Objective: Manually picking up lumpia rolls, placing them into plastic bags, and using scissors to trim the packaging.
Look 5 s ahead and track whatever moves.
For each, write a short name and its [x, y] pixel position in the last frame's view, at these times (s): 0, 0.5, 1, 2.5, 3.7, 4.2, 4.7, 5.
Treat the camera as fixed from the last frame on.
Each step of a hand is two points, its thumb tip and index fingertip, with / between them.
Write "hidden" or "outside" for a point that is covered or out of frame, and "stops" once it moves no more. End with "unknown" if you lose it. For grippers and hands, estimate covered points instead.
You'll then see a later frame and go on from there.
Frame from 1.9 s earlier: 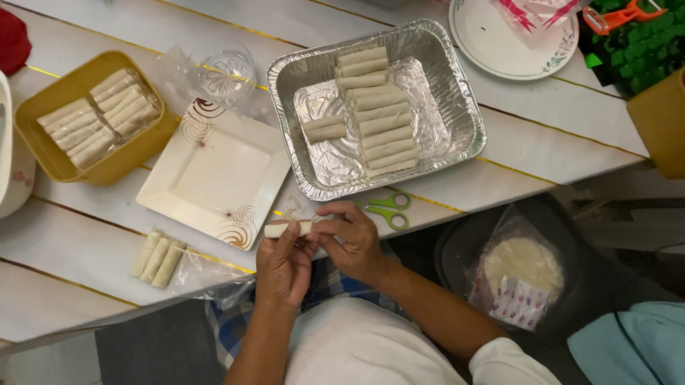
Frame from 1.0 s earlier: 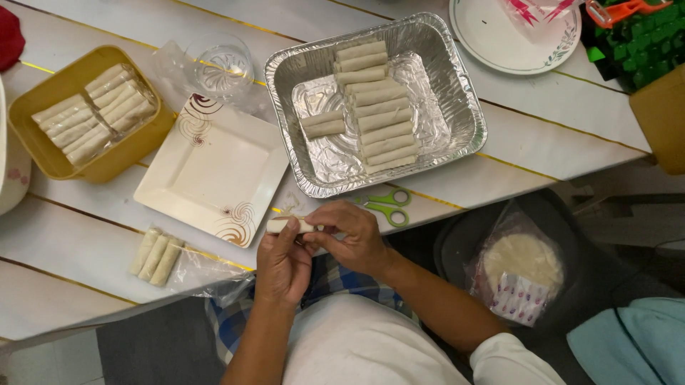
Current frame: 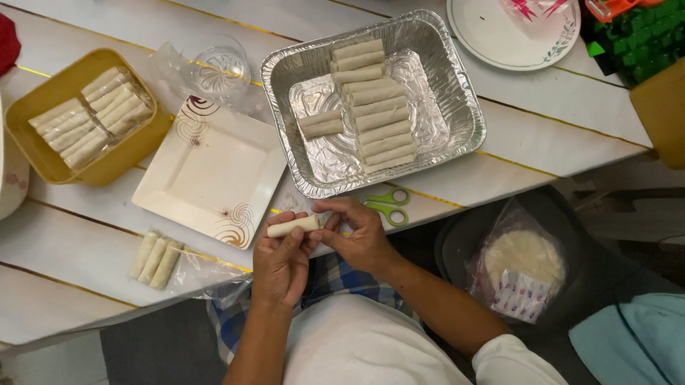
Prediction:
lumpia roll: [293, 227] [295, 227] [295, 229] [289, 215] [328, 138] [336, 130] [328, 140] [328, 140]
left hand: [300, 228]/[292, 216] [301, 230]/[292, 218] [306, 233]/[290, 216] [305, 221]/[288, 208] [324, 149]/[320, 136] [328, 140]/[326, 126] [320, 120]/[312, 104] [315, 134]/[312, 117]
right hand: [313, 233]/[316, 203] [315, 233]/[320, 205] [312, 236]/[316, 204] [326, 234]/[317, 217] [416, 216]/[422, 201] [420, 211]/[426, 198] [413, 211]/[417, 194] [399, 208]/[401, 193]

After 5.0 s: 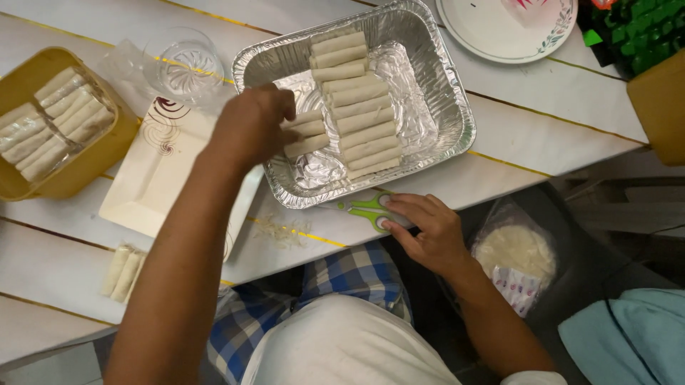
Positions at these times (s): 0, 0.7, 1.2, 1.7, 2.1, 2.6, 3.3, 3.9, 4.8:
lumpia roll: [307, 145] [313, 145] [318, 150] [272, 170] [245, 220] [249, 246] [260, 246] [259, 248] [264, 252]
green-handled scissors: [361, 209] [357, 216] [366, 220] [378, 234] [356, 253] [328, 268] [317, 273] [317, 272] [324, 272]
left hand: [293, 139]/[289, 120] [307, 153]/[308, 136] [313, 156]/[310, 146] [277, 177]/[275, 159] [251, 228]/[257, 208] [268, 245]/[255, 228] [274, 243]/[261, 230] [270, 247]/[261, 231] [275, 257]/[270, 238]
right hand: [382, 220]/[384, 205] [386, 230]/[384, 217] [397, 234]/[388, 220] [398, 254]/[393, 232] [361, 290]/[351, 263] [328, 317]/[315, 284] [318, 324]/[305, 291] [319, 321]/[305, 290] [326, 321]/[313, 293]

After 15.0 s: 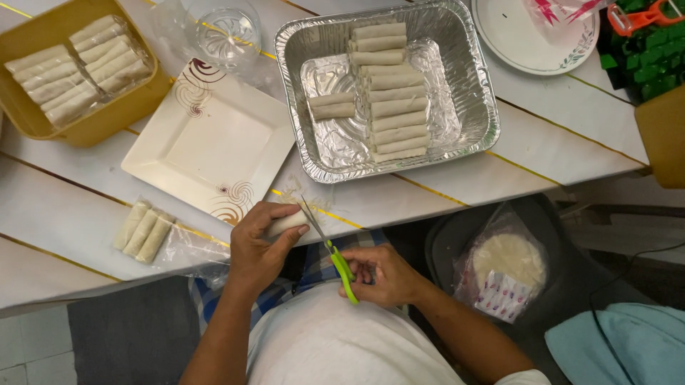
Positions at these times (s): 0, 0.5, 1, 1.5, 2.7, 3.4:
lumpia roll: [286, 224] [286, 225] [287, 225] [287, 224] [299, 230] [301, 237]
green-handled scissors: [333, 251] [331, 252] [333, 250] [349, 234] [389, 198] [389, 198]
left hand: [306, 226]/[297, 207] [307, 226]/[297, 212] [308, 226]/[299, 211] [297, 224]/[298, 213] [297, 224]/[313, 218] [302, 228]/[320, 226]
right hand: [341, 294]/[335, 263] [340, 292]/[335, 263] [342, 287]/[335, 260] [366, 269]/[361, 236] [315, 234]/[313, 211] [312, 230]/[312, 221]

